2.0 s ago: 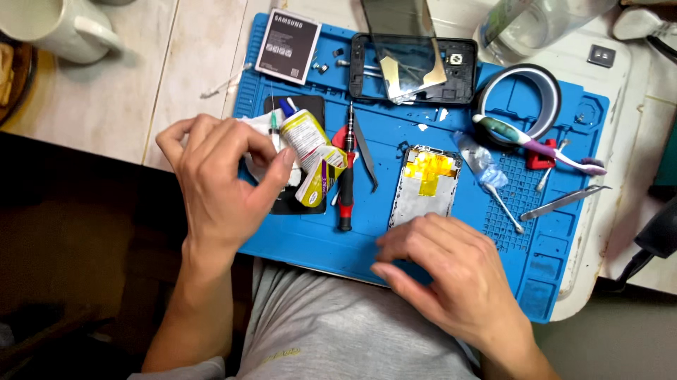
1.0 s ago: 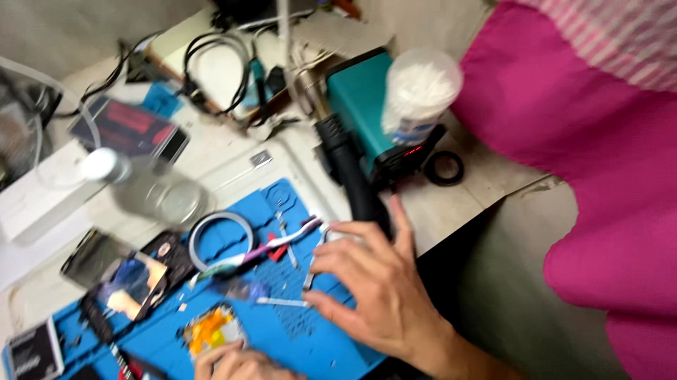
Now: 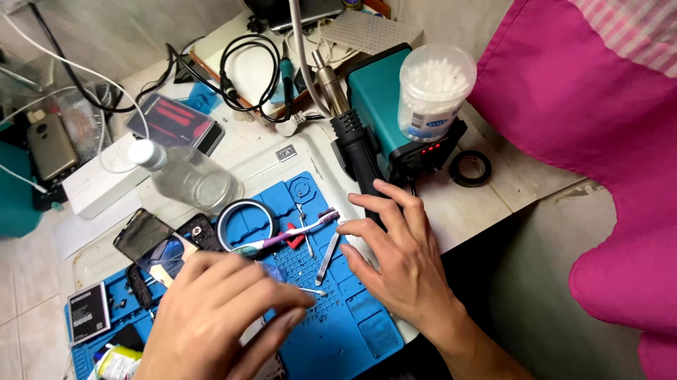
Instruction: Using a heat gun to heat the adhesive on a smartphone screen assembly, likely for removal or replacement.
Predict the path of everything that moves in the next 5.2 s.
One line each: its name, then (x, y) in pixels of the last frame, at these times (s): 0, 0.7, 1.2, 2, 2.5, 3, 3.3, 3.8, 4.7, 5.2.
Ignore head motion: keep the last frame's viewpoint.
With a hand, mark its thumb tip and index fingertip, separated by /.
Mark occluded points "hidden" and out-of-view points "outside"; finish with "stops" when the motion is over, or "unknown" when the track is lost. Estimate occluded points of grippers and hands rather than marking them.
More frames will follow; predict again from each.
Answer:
thick white cable: (304, 63) (304, 63) (265, 27) (108, 5) hidden hidden outside (555, 107) (437, 88) (490, 82)
left hand: (309, 311)/(309, 310) (313, 107)/(288, 92) (287, 107)/(274, 114) (197, 92)/(173, 92) (147, 131)/(117, 136) (359, 292)/(320, 293) (498, 338)/(477, 283) (366, 360)/(367, 350) outside (362, 376)/outside
right hand: (346, 247)/(342, 234) (346, 255)/(345, 243) (345, 255)/(346, 243) (345, 255)/(345, 242) (340, 263)/(343, 238) (391, 349)/(402, 300) (493, 292)/(495, 266) (535, 185)/(551, 169) (471, 153)/(481, 151) (512, 137)/(514, 141)

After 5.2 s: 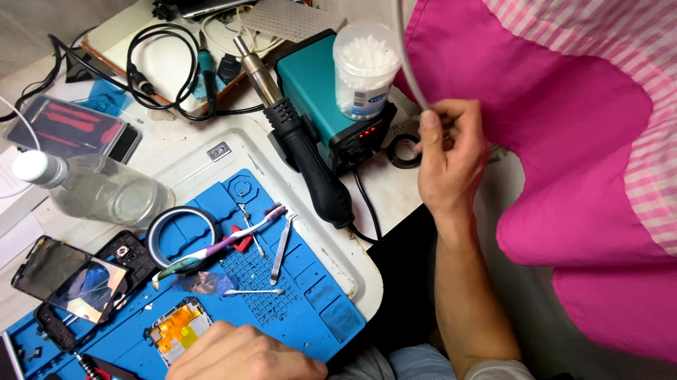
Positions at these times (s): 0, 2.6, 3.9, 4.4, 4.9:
black hot air gun with metal nozzle: (293, 137) (286, 146) (99, 361) (172, 325) (247, 271)
left hand: (323, 359)/(327, 363) (272, 375)/(290, 355) outside/(128, 376) outside/(220, 361) outside
right hand: (430, 112)/(433, 116) (309, 245)/(343, 183) outside/(235, 326) (310, 379)/(275, 287) (383, 337)/(318, 246)

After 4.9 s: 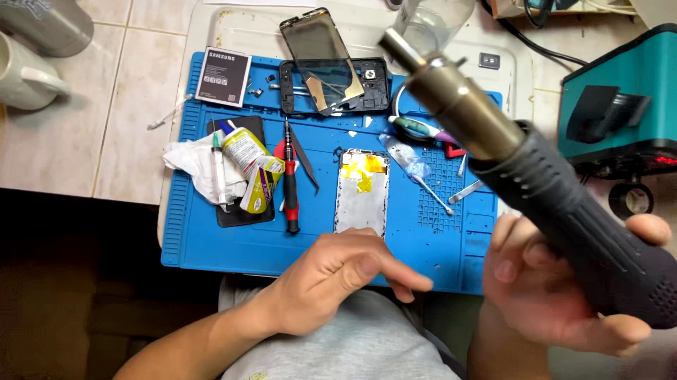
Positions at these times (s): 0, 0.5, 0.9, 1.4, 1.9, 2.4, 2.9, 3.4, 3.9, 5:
black hot air gun with metal nozzle: (545, 190) (538, 182) (514, 182) (499, 186) (531, 196) (524, 210) (540, 204) (522, 209) (521, 207) (521, 184)
left hand: (376, 260)/(426, 283) (378, 290)/(434, 278) (398, 294)/(403, 282) (377, 295)/(403, 288) (391, 303)/(384, 287) (346, 254)/(380, 240) (337, 326)/(367, 286) (322, 240)/(329, 256) (366, 255)/(361, 248) (355, 253)/(370, 262)
right hand: (638, 341)/(633, 226) outside/(624, 204) (660, 328)/(592, 199) (640, 338)/(582, 203) (571, 288)/(599, 238) (622, 308)/(617, 230) (608, 305)/(624, 232) (604, 300)/(602, 235) (602, 302)/(603, 230) (666, 354)/(610, 205)

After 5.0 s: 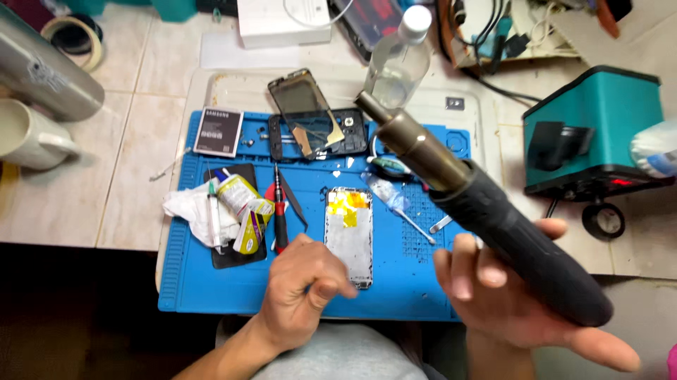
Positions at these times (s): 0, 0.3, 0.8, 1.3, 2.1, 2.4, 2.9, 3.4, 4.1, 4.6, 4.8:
black hot air gun with metal nozzle: (481, 211) (450, 220) (412, 188) (418, 194) (392, 195) (391, 198) (364, 204) (357, 206) (348, 211) stops
left hand: (335, 284)/(353, 293) (435, 364)/(471, 277) (442, 312)/(451, 192) (401, 283)/(448, 203) (385, 276)/(411, 214) (379, 269)/(404, 213) (359, 248)/(376, 233) (361, 251)/(367, 240) (351, 251)/(354, 244) stops
right hand: (632, 364)/(554, 226) (613, 350)/(522, 229) (490, 321)/(415, 272) (503, 314)/(512, 273) (417, 267)/(418, 216) (412, 268)/(416, 212) (404, 274)/(387, 220) (396, 277)/(379, 231) (378, 296)/(370, 240) (374, 308)/(366, 252) (375, 306)/(370, 252)

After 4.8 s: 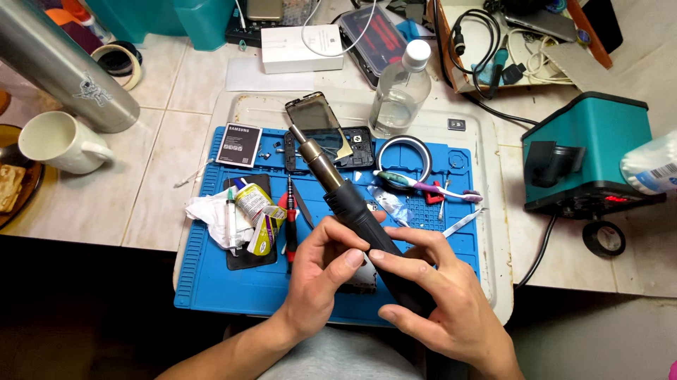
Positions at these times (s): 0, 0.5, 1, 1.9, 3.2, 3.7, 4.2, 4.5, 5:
black hot air gun with metal nozzle: (357, 216) (359, 216) (359, 212) (365, 213) (393, 203) (433, 215) (497, 231) (544, 274) (508, 337)
left hand: (358, 255)/(362, 249) (368, 253)/(362, 251) (361, 252)/(352, 247) (371, 251)/(365, 249) (398, 249)/(384, 249) (415, 290)/(438, 245) (402, 343)/(439, 314) (316, 281)/(316, 295) (306, 267)/(312, 270)
right hand: (381, 310)/(377, 258) (387, 309)/(378, 258) (404, 292)/(377, 254) (404, 294)/(382, 258) (406, 311)/(434, 235) (480, 319)/(518, 257) (541, 292)/(541, 228) (605, 344)/(562, 269) (558, 365)/(545, 320)

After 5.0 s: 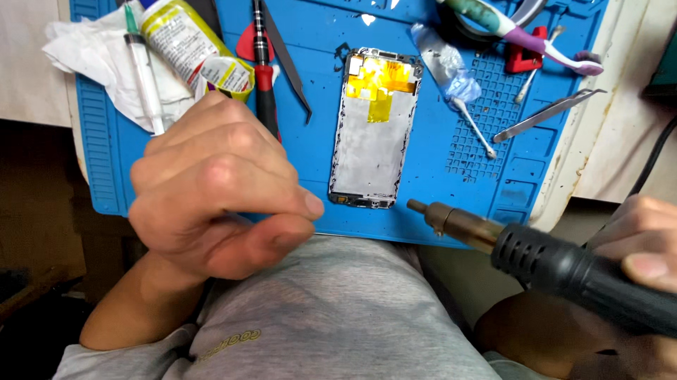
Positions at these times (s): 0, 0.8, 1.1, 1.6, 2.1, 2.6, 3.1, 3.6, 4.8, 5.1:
black hot air gun with metal nozzle: (555, 266) (527, 280) (527, 280) (522, 280) (522, 284) (522, 285) (521, 285) (520, 286) (511, 285) (513, 285)
left hand: (304, 220)/(311, 201) (339, 215)/(339, 205) (340, 221)/(340, 209) (342, 222)/(339, 210) (340, 222)/(340, 210) (340, 222)/(340, 210) (340, 222)/(339, 211) (342, 219)/(341, 211) (339, 220)/(336, 211) (338, 224)/(338, 211)
right hand: (612, 311)/(625, 264) (569, 324)/(578, 285) (585, 324)/(579, 290) (585, 342)/(572, 294) (569, 365)/(568, 292) (566, 337)/(566, 296) (564, 345)/(564, 294) (555, 340)/(563, 294) (551, 329)/(549, 292) (556, 326)/(554, 297)

